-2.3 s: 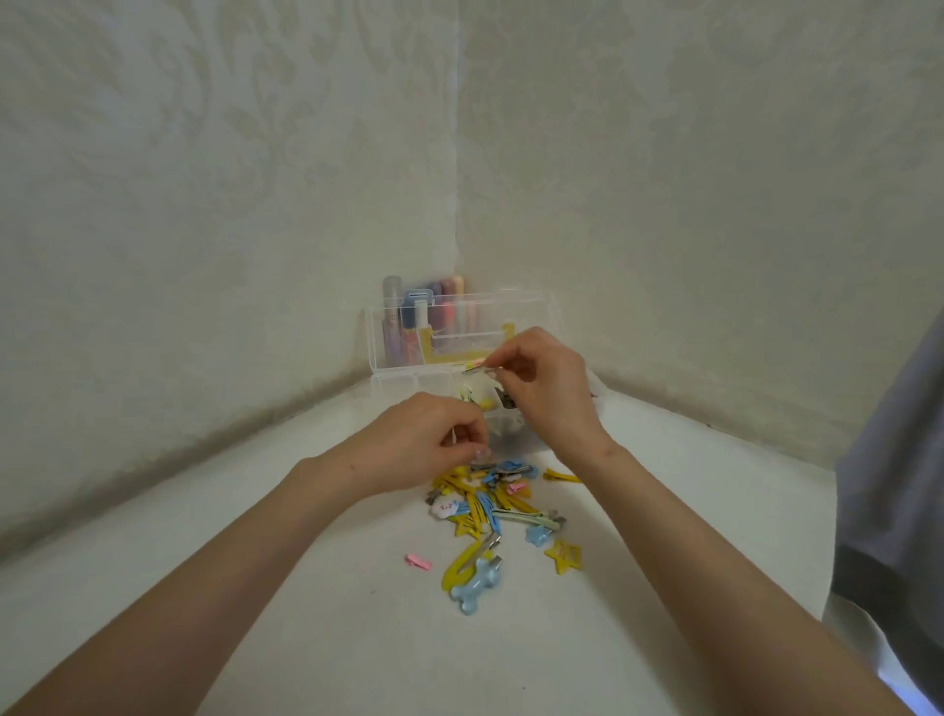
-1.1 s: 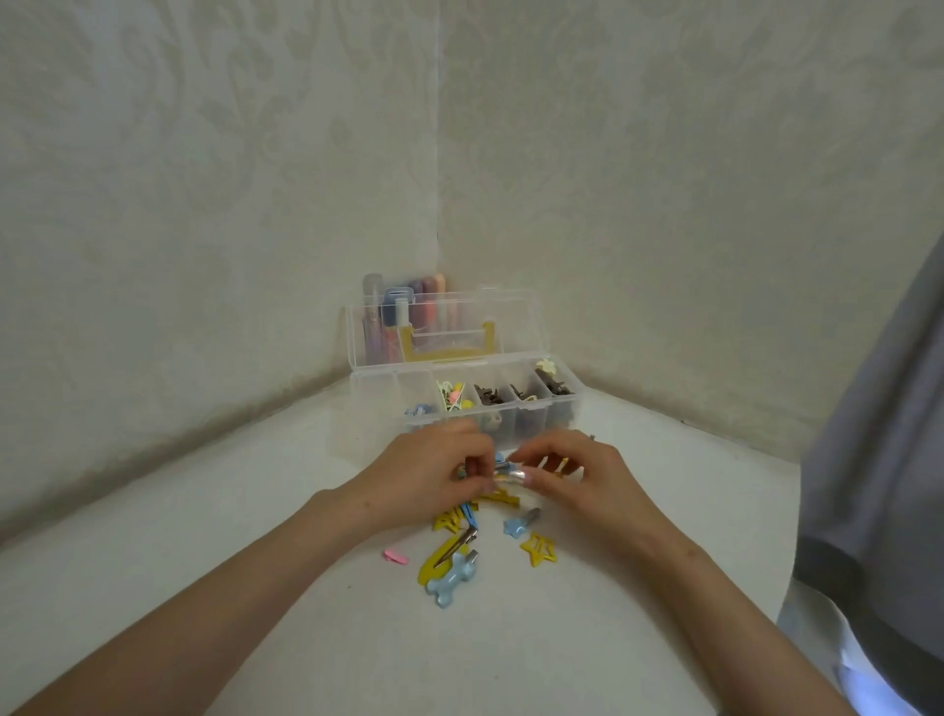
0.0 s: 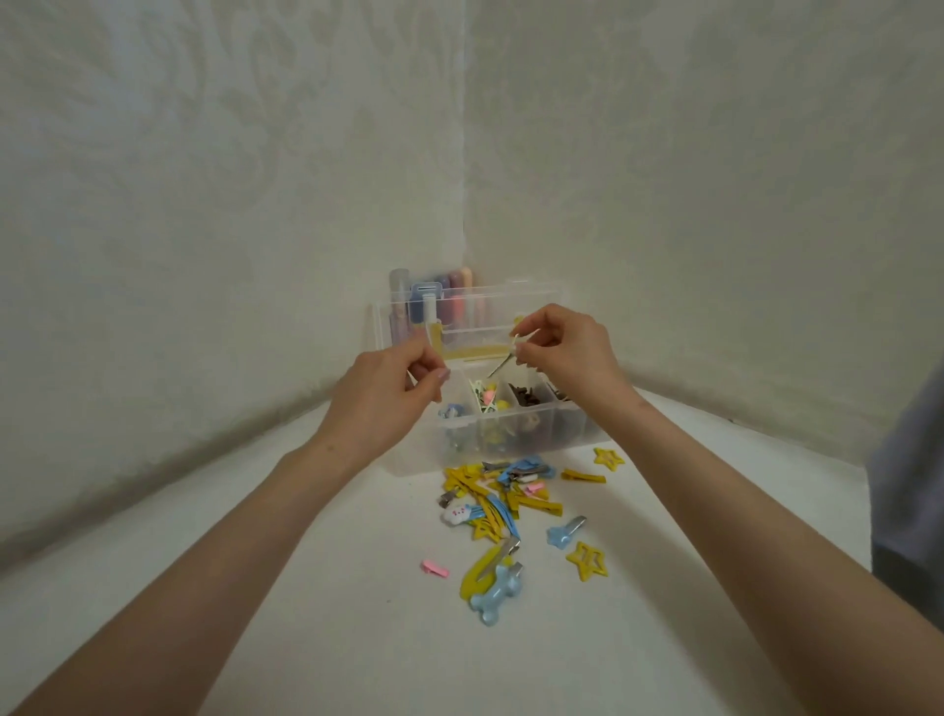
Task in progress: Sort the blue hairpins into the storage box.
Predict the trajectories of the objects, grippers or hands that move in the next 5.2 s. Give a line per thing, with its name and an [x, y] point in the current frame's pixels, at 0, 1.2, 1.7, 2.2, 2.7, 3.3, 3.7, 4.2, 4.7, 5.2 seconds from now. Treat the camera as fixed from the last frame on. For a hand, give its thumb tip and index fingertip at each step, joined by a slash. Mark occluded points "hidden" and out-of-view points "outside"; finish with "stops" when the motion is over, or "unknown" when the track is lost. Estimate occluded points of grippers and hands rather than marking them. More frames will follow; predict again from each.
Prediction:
long pale green hair clip: [501, 363] [486, 396] hidden hidden hidden hidden hidden hidden hidden hidden
blue star hair clip: [563, 534] [563, 534] [563, 534] [561, 525] [545, 481] [445, 370] [452, 412] hidden hidden hidden
blue clip with white charm: hidden hidden hidden hidden hidden [533, 465] [533, 465] [529, 470] [522, 461] [491, 392]
left hand: [440, 369]/[443, 378] [466, 387]/[468, 395] [506, 429]/[511, 435] [527, 482]/[530, 472] [550, 494]/[542, 481] [433, 357]/[429, 357] [453, 367]/[455, 358] [496, 413]/[500, 411] [516, 457]/[516, 438] [479, 373]/[484, 378]
right hand: [517, 347]/[516, 338] [536, 391]/[486, 379] [596, 427]/[556, 417] [553, 537]/[558, 513] [552, 488]/[557, 483] [572, 462]/[562, 461] [571, 464]/[555, 461] [527, 474]/[523, 454] [529, 469]/[524, 468] [533, 460]/[528, 451]

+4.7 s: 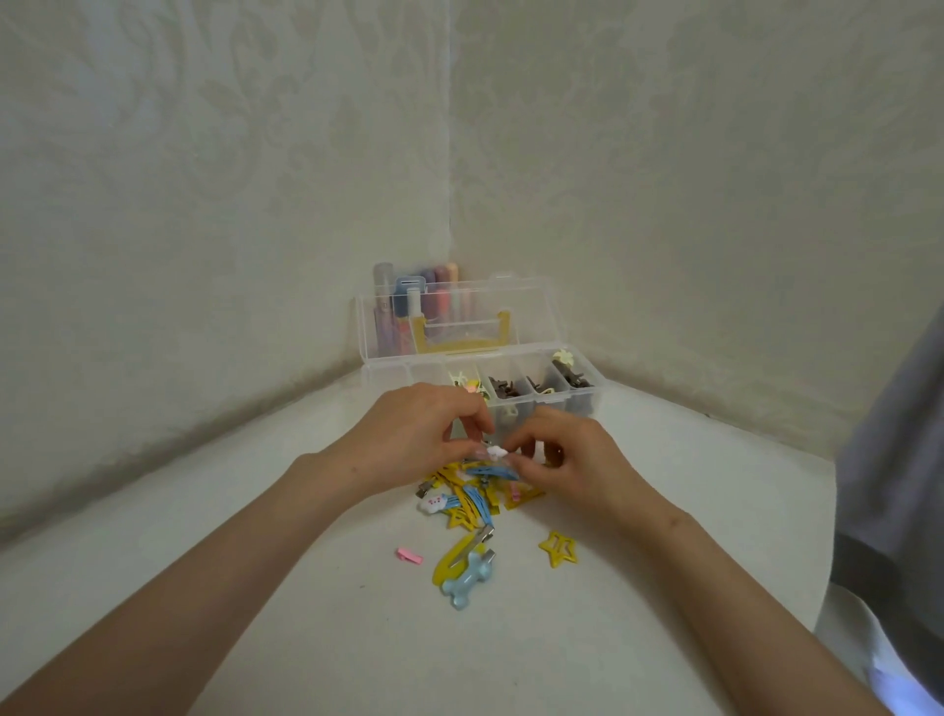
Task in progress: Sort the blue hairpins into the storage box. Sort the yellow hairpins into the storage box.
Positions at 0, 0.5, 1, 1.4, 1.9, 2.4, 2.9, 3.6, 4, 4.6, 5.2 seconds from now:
blue clip with white charm: [497, 452] [468, 384] [428, 390] [432, 399] stops
blue snap hair clip: [493, 472] [493, 472] [492, 470] [493, 475] [488, 473] [470, 405] [382, 388] [401, 431] stops
blue snap hair clip: [479, 503] [479, 503] [479, 503] [479, 503] [479, 503] [479, 503] [479, 503] [479, 503] [492, 513] [490, 450] [435, 362]
left hand: [491, 447]/[492, 430] [456, 365]/[461, 370] [421, 362]/[425, 356] [428, 363]/[432, 361] [482, 398]/[479, 396] [469, 377]/[458, 386] [388, 344]/[376, 368] [443, 365]/[434, 376] [473, 399]/[465, 410] [487, 433]/[480, 436] [417, 355]/[422, 353]
right hand: [505, 459]/[500, 458] [509, 451]/[505, 442] [505, 478]/[514, 466] [507, 468]/[512, 468] [505, 476]/[511, 473] [509, 427]/[511, 425] [508, 440]/[507, 443] [477, 504]/[455, 476] [514, 501]/[461, 483] [498, 463]/[512, 458] [478, 513]/[473, 485]

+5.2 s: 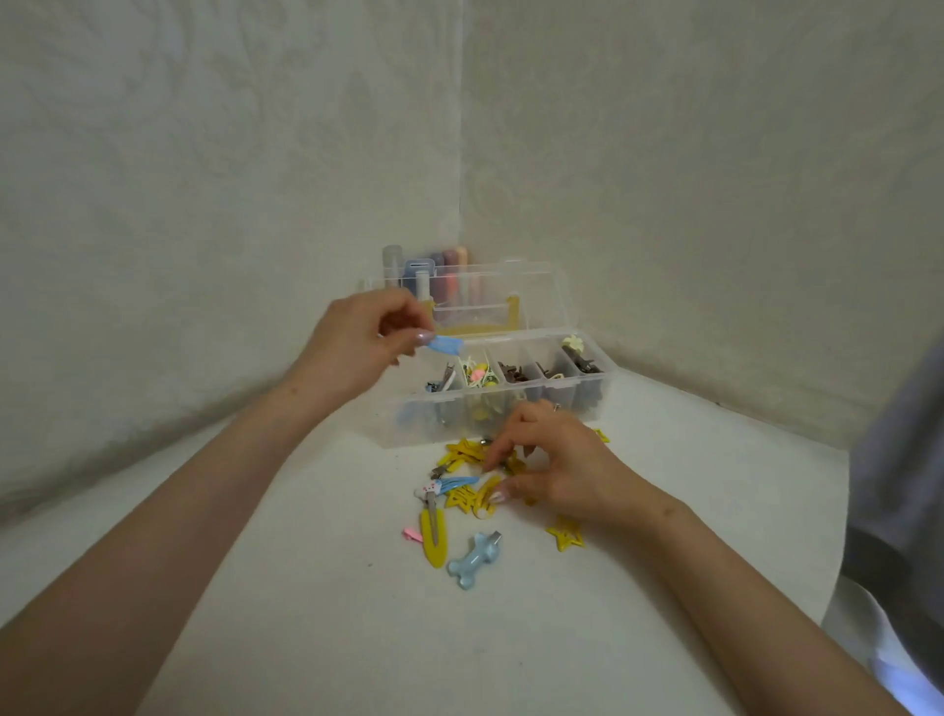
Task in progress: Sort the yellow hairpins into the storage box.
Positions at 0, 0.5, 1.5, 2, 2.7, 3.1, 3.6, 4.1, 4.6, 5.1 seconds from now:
blue snap hair clip: [444, 344] [416, 411] hidden hidden hidden hidden hidden hidden hidden hidden
yellow snap hair clip: [487, 495] [485, 462] [476, 376] [394, 353] hidden hidden hidden hidden hidden hidden
yellow snap hair clip: hidden hidden [479, 459] [476, 461] [489, 404] [464, 368] [393, 348] [402, 387] stops
yellow oval hair clip: [451, 464] [451, 464] [451, 464] [451, 464] [451, 464] [451, 464] [464, 469] [460, 472] [476, 416] [470, 365]
left hand: [427, 337]/[431, 335] [403, 349]/[409, 350] [463, 358]/[463, 365] [386, 332]/[392, 333] [486, 399]/[478, 395] [465, 355]/[451, 358] [394, 323]/[388, 339] [405, 357]/[405, 359] [454, 360]/[450, 361] [451, 343]/[444, 349]
right hand: [485, 496]/[481, 468] [487, 475]/[502, 463] [494, 445]/[496, 443] [486, 469]/[497, 458] [503, 409]/[502, 427] [483, 448]/[461, 436] [489, 466]/[475, 457] [490, 474]/[486, 469] [503, 425]/[500, 436] [497, 452]/[500, 446]

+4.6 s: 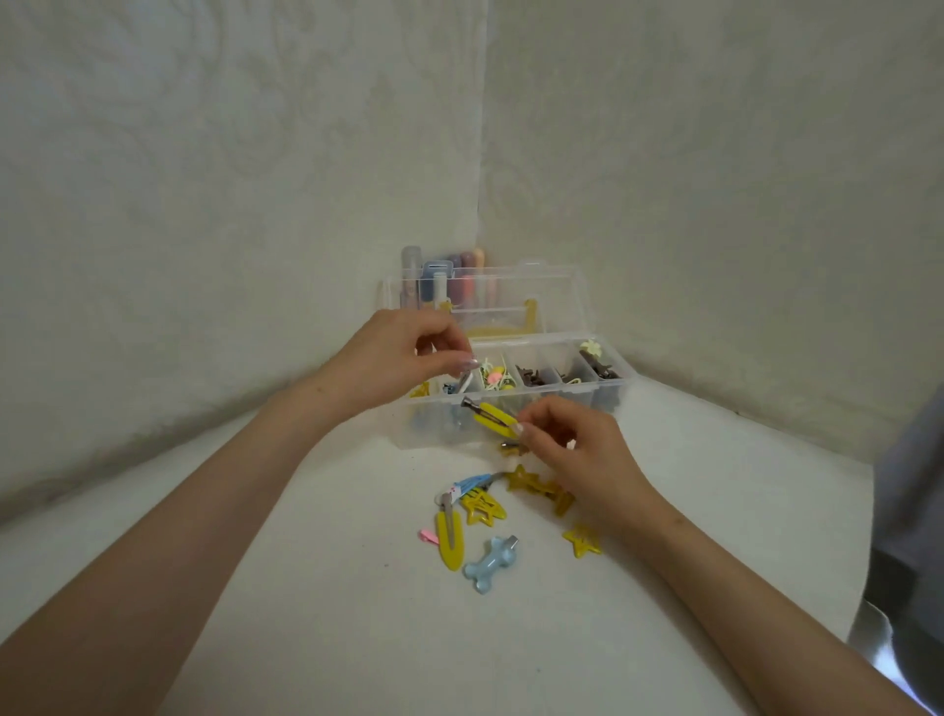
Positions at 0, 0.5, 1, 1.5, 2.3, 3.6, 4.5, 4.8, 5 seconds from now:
yellow oval hair clip: [494, 419] [490, 367] [414, 369] [424, 415] [424, 415] hidden hidden hidden hidden
yellow star-topped bar clip: [531, 483] [531, 483] [523, 483] [529, 403] [495, 375] [423, 411] hidden hidden hidden
small yellow charm clip: [512, 447] [512, 447] [512, 447] [512, 447] [512, 447] [505, 452] [516, 407] [506, 381] [460, 340]
left hand: [473, 363]/[469, 363] [470, 345]/[463, 351] [415, 335]/[413, 331] [461, 344]/[454, 353] [487, 355]/[485, 372] [426, 349]/[421, 339] [517, 411]/[511, 394] [496, 370]/[493, 370] [451, 327]/[449, 324]
right hand: [520, 429]/[517, 439] [514, 456]/[516, 450] [513, 495]/[532, 471] [530, 414]/[543, 409] [521, 399]/[522, 375] [508, 438]/[506, 427] [519, 414]/[524, 412] [525, 393]/[527, 394] [522, 398]/[523, 407]

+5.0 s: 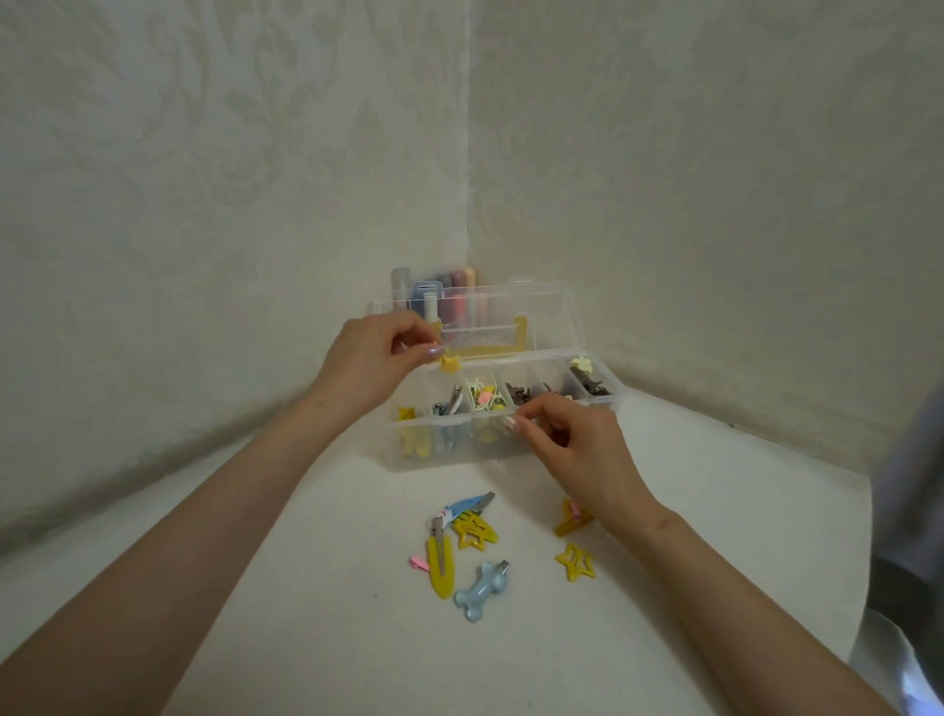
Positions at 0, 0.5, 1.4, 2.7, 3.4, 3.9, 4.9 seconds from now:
small yellow charm clip: [448, 362] [442, 402] [442, 402] [442, 402] hidden hidden hidden
yellow bar hair clip: [572, 524] [572, 524] [496, 494] [448, 374] [443, 387] hidden hidden
yellow clip with pink charm: [572, 511] [572, 511] [515, 489] [524, 450] [522, 451] [512, 444] [450, 378]
left hand: [440, 349]/[437, 345] [446, 372]/[447, 376] [480, 391]/[481, 390] [444, 368]/[430, 374] [437, 357]/[441, 363] [517, 442]/[521, 431] [448, 369]/[444, 368]
right hand: [512, 418]/[513, 427] [545, 411]/[542, 419] [505, 499]/[511, 487] [528, 441]/[527, 443] [523, 459]/[521, 453] [519, 445]/[508, 447] [559, 476]/[566, 468]

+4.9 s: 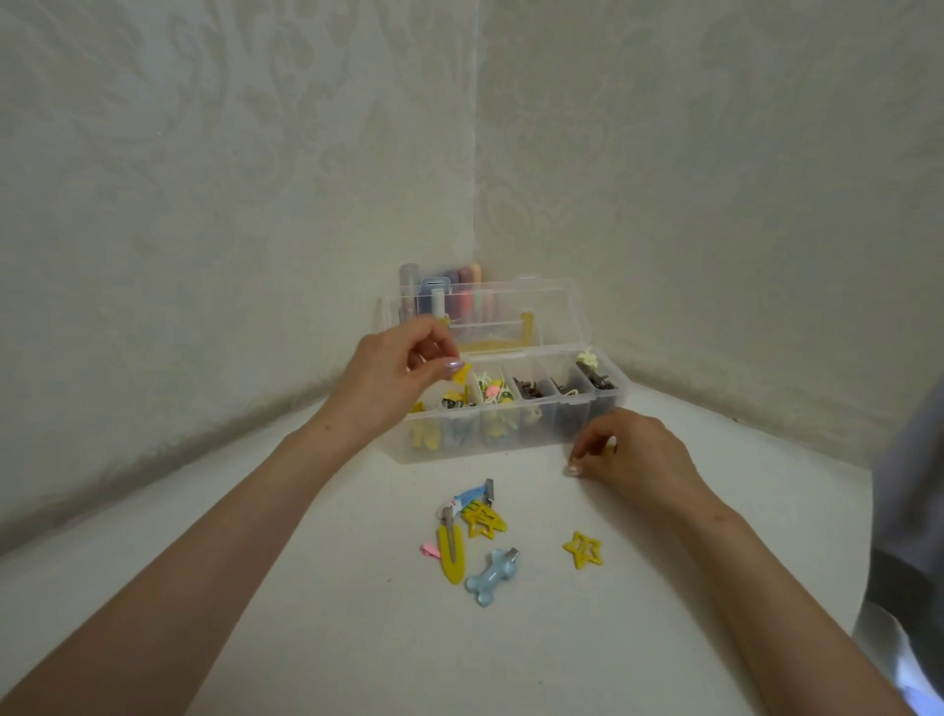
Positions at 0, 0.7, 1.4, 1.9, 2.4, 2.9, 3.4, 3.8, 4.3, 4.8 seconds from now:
yellow clip with pink charm: [460, 371] [456, 399] stops
yellow bar hair clip: [578, 468] [556, 454] [562, 427] [530, 401] [452, 352] [461, 395] hidden hidden hidden hidden
yellow star snap clip: hidden hidden [606, 457] [605, 452] [585, 453] [582, 459] [561, 452] [531, 456] [503, 417] [416, 370]
yellow star snap clip: [583, 549] [583, 549] [583, 549] [583, 549] [583, 549] [583, 549] [583, 549] [583, 549] [584, 552] [521, 480]
left hand: [458, 362]/[454, 361] [460, 363]/[461, 365] [557, 422]/[553, 446] [507, 398]/[515, 406] [434, 347]/[440, 345] [452, 368]/[454, 365] [480, 399]/[487, 405] [535, 446]/[527, 450] [499, 405]/[500, 417] [411, 359]/[410, 367]
right hand: [565, 467]/[572, 460] [551, 435]/[549, 428] [556, 438]/[566, 422] [600, 448]/[611, 438] [577, 462]/[587, 449] [571, 468]/[585, 456] [558, 474]/[557, 448] [541, 462]/[542, 439] [578, 566]/[555, 522] [514, 485]/[526, 476]

